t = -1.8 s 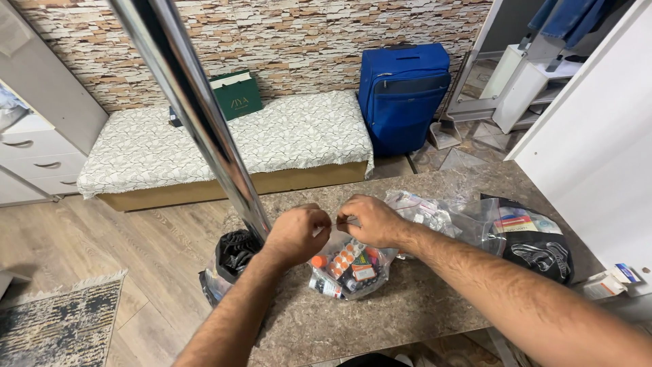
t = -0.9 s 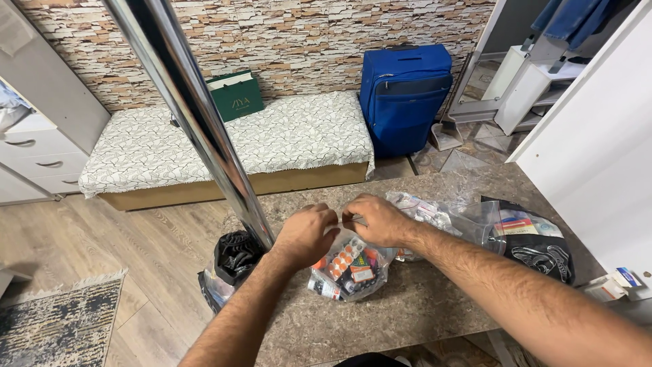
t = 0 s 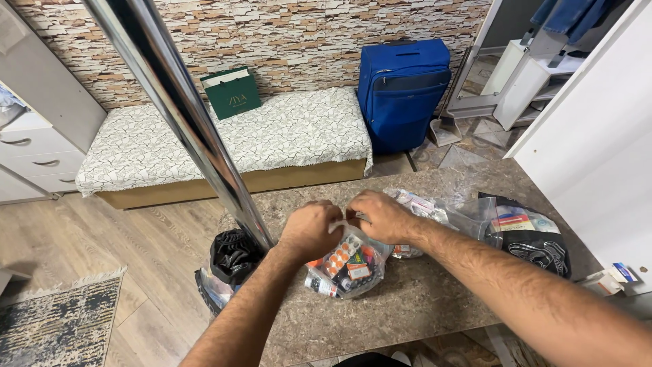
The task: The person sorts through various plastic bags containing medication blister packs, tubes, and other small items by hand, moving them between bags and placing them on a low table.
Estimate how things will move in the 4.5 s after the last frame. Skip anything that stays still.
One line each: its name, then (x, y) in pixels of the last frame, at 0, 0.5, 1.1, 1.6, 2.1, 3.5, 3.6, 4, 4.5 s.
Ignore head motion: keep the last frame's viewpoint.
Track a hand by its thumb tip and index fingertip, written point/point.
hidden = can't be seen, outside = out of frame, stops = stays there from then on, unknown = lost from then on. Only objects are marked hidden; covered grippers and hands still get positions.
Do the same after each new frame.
left hand: (339, 227)/(338, 223) (348, 225)/(346, 222) (338, 226)/(337, 227) (335, 229)/(332, 229) (333, 231)/(329, 228) (318, 239)/(313, 232) (315, 241)/(310, 237) (301, 235)/(303, 235) (337, 228)/(330, 214)
right hand: (356, 221)/(355, 218) (358, 223)/(357, 219) (361, 222)/(361, 218) (351, 225)/(349, 218) (350, 226)/(348, 224) (370, 223)/(371, 217) (373, 221)/(375, 215) (388, 211)/(387, 206) (381, 214)/(380, 209)

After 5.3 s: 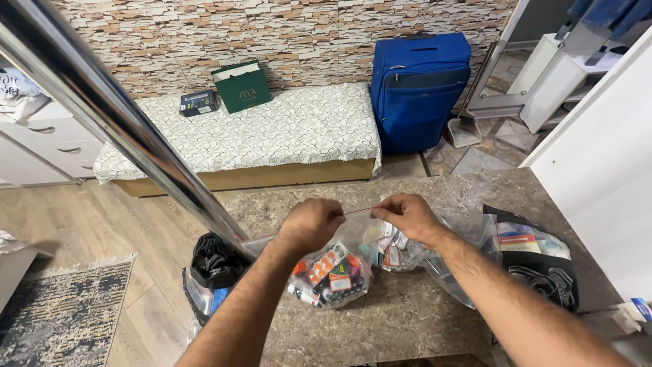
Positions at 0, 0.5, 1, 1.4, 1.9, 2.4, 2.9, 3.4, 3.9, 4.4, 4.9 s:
left hand: (341, 219)/(336, 222) (323, 235)/(317, 239) (328, 241)/(320, 245) (333, 245)/(324, 247) (331, 250)/(328, 251) (333, 227)/(330, 224) (343, 230)/(337, 225) (351, 228)/(344, 225) (358, 228)/(349, 224) (354, 222)/(351, 220) (350, 231)/(341, 225)
right hand: (376, 214)/(375, 213) (345, 295)/(347, 240) (315, 283)/(321, 251) (330, 267)/(328, 260) (319, 282)/(320, 263) (327, 255)/(334, 247) (333, 254)/(335, 254) (328, 255)/(326, 247) (328, 256)/(328, 250) (334, 256)/(329, 247) (331, 248)/(332, 246)

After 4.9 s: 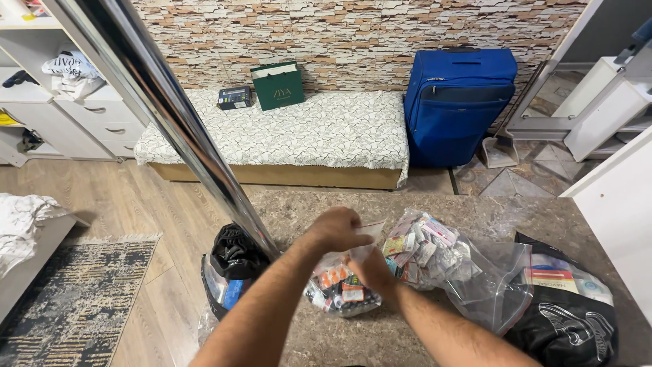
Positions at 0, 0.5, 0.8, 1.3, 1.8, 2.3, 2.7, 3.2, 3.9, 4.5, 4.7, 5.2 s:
clear zip bag with orange pills and tubes: (342, 280) (339, 273) (337, 275) (333, 275) (321, 275) (308, 281) (305, 278) (310, 276) (326, 279) stops
left hand: (368, 243)/(360, 236) (329, 240)/(323, 241) (322, 245)/(318, 243) (293, 257)/(289, 261) (273, 260)/(272, 258) (260, 256)/(259, 254) (253, 251)/(254, 248) (293, 247)/(292, 241) (281, 253)/(285, 225) (413, 317)/(403, 268) (434, 300)/(425, 281) (416, 260)/(417, 241)
right hand: (346, 257)/(347, 255) (346, 258)/(355, 254) (350, 260)/(350, 240) (376, 228)/(370, 229) (381, 228)/(375, 227) (392, 232)/(384, 234) (392, 241)/(385, 243) (379, 244)/(377, 244) (463, 310)/(500, 282) (440, 294)/(440, 291) (427, 276)/(429, 277) (460, 296)/(467, 260)

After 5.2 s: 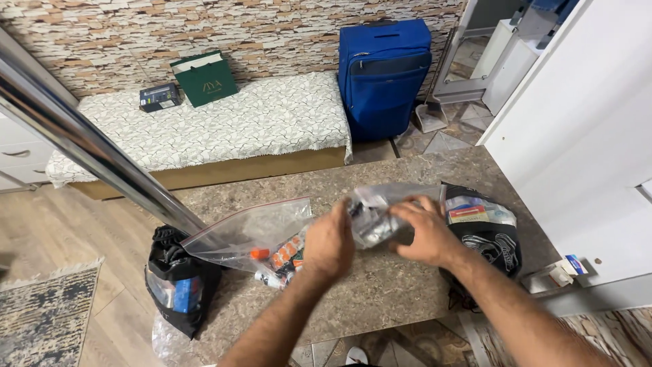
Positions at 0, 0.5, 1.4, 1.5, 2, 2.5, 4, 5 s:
clear zip bag with silver blister packs: (383, 214) (368, 225) (368, 233) (364, 235) (360, 243) (360, 245) (362, 246) (366, 243)
left hand: (347, 218)/(347, 200) (355, 226)/(331, 181) (325, 230)/(323, 230) (328, 231)/(325, 230) (329, 236)/(326, 231) (338, 238)/(335, 231) (345, 239)/(344, 244) (353, 239)/(352, 240)
right hand: (392, 242)/(391, 208) (396, 228)/(401, 224) (396, 226)/(391, 203) (379, 233)/(372, 212) (353, 226)/(353, 224) (351, 232)/(349, 229) (374, 242)/(377, 238) (389, 239)/(389, 214)

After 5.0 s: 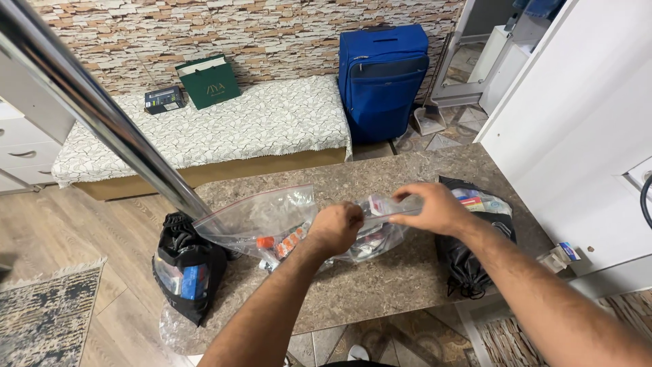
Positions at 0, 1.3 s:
left hand: (361, 223)/(359, 224) (378, 229)/(368, 216)
right hand: (395, 223)/(395, 201) (364, 218)/(366, 212)

